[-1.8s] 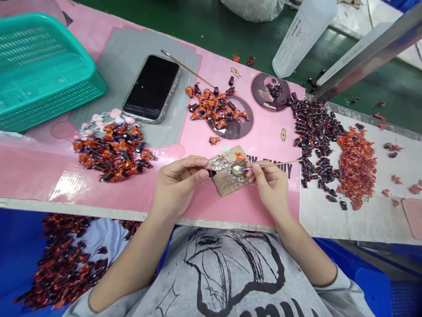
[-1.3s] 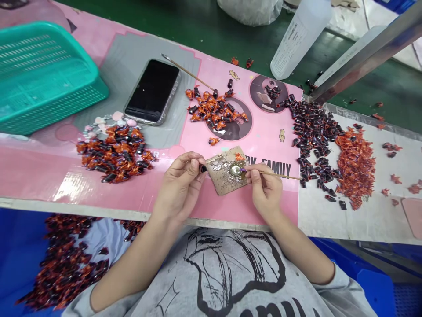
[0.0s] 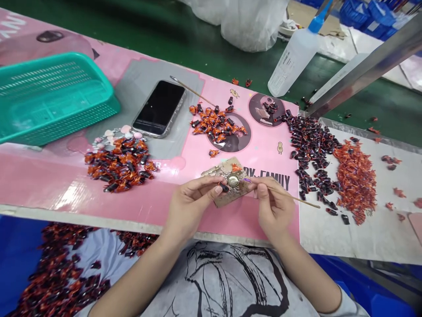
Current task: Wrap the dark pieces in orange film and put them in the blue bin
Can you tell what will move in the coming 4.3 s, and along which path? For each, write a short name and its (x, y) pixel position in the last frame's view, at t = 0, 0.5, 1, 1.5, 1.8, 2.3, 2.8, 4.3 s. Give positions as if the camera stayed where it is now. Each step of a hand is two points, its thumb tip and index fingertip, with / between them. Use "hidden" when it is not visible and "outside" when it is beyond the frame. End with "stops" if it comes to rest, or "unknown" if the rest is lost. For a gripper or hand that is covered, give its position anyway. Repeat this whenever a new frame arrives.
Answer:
wooden applicator stick with purple tip: (282, 193) (280, 209) (293, 208) (294, 205) (297, 208) (382, 250) (401, 216) (290, 232)
small dark plastic piece: (224, 188) (228, 187) (229, 194) (237, 207) (236, 208) (243, 195) (248, 185) (243, 197)
left hand: (229, 187)/(222, 180) (232, 184)/(226, 178) (233, 192)/(228, 181) (239, 204)/(238, 191) (238, 204)/(238, 191) unknown
right hand: (260, 183)/(247, 181) (252, 196)/(237, 192) (264, 197)/(249, 194) (270, 198)/(253, 199) (270, 200)/(254, 201) (387, 218)/(348, 201) (382, 201)/(378, 201) (257, 207)/(244, 191)

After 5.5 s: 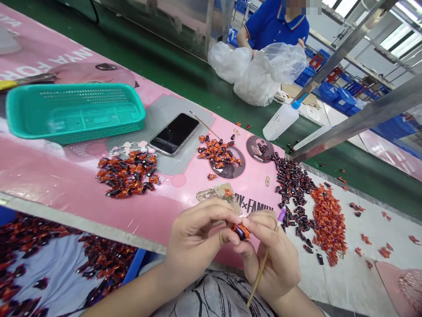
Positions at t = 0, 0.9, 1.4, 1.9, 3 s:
wooden applicator stick with purple tip: (265, 257) (273, 260) (271, 280) (278, 301) (306, 251)
small dark plastic piece: (239, 232) (248, 228) (237, 247) (246, 268) hidden
small orange plastic piece: (245, 232) (254, 229) (244, 250) (251, 272) hidden
left hand: (250, 230)/(244, 226) (254, 227)/(245, 221) (251, 244)/(239, 235) (260, 258)/(248, 262) (259, 199)/(253, 210)
right hand: (239, 242)/(236, 221) (249, 233)/(247, 226) (236, 248)/(240, 246) (242, 257)/(245, 271) (294, 240)/(280, 220)

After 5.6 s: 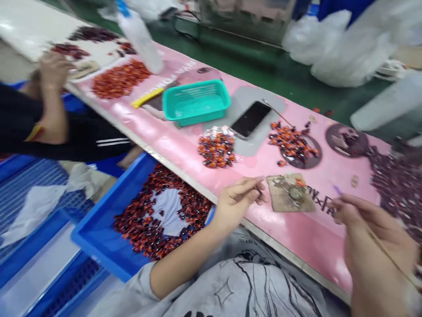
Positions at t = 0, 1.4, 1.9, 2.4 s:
wooden applicator stick with purple tip: (376, 240) (377, 241) (387, 246) (375, 228)
small dark plastic piece: hidden (297, 207) (301, 211) (305, 216)
left hand: (264, 192)/(265, 180) (304, 207)/(294, 199) (308, 212)/(296, 203) (310, 216)/(305, 205)
right hand: (338, 206)/(341, 201) (330, 215)/(317, 217) (338, 220)/(323, 222) (346, 212)/(324, 216)

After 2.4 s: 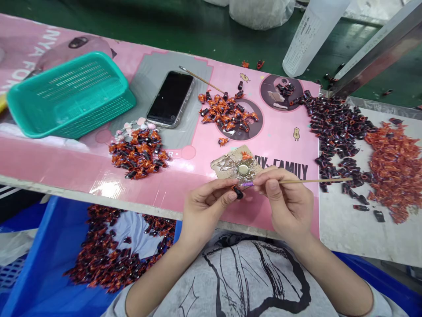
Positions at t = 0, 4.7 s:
wooden applicator stick with purple tip: (297, 182) (117, 188)
small dark plastic piece: (238, 193) (70, 183)
left hand: (243, 191)/(237, 180) (70, 187)/(86, 176)
right hand: (268, 176)/(254, 186) (115, 197)/(61, 168)

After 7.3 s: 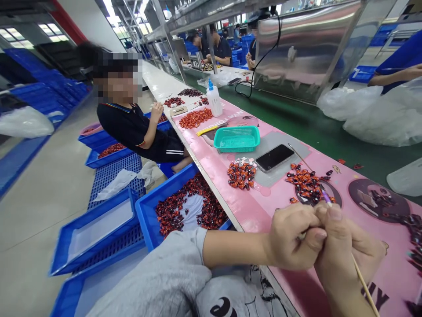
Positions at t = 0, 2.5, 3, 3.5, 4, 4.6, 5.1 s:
wooden applicator stick with purple tip: (353, 257) hidden outside (375, 253) (340, 253) (357, 279) (339, 286)
small dark plastic piece: hidden hidden hidden (275, 203) (279, 235) (289, 235) (290, 237)
left hand: (326, 238)/(320, 242) outside (386, 245)/(402, 262) (277, 208)/(284, 204) (281, 235)/(280, 226) (293, 237)/(290, 232) (293, 237)/(289, 231)

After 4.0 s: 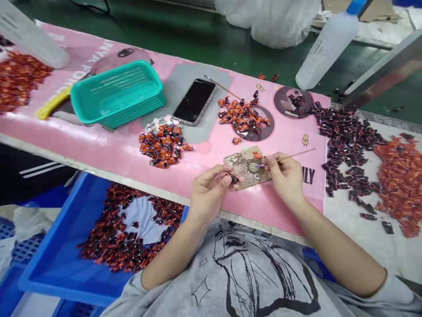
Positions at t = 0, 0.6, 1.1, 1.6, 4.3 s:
wooden applicator stick with purple tip: (289, 157) (309, 170) (299, 187) (303, 190) outside
small dark plastic piece: (233, 179) (243, 172) (245, 172) (246, 171) (391, 202)
left hand: (235, 177)/(231, 169) (247, 171)/(243, 167) (247, 171)/(243, 167) (247, 171)/(242, 164) (391, 196)/(376, 186)
right hand: (263, 151)/(263, 165) (280, 160)/(271, 167) (262, 176)/(259, 180) (262, 176)/(260, 179) outside

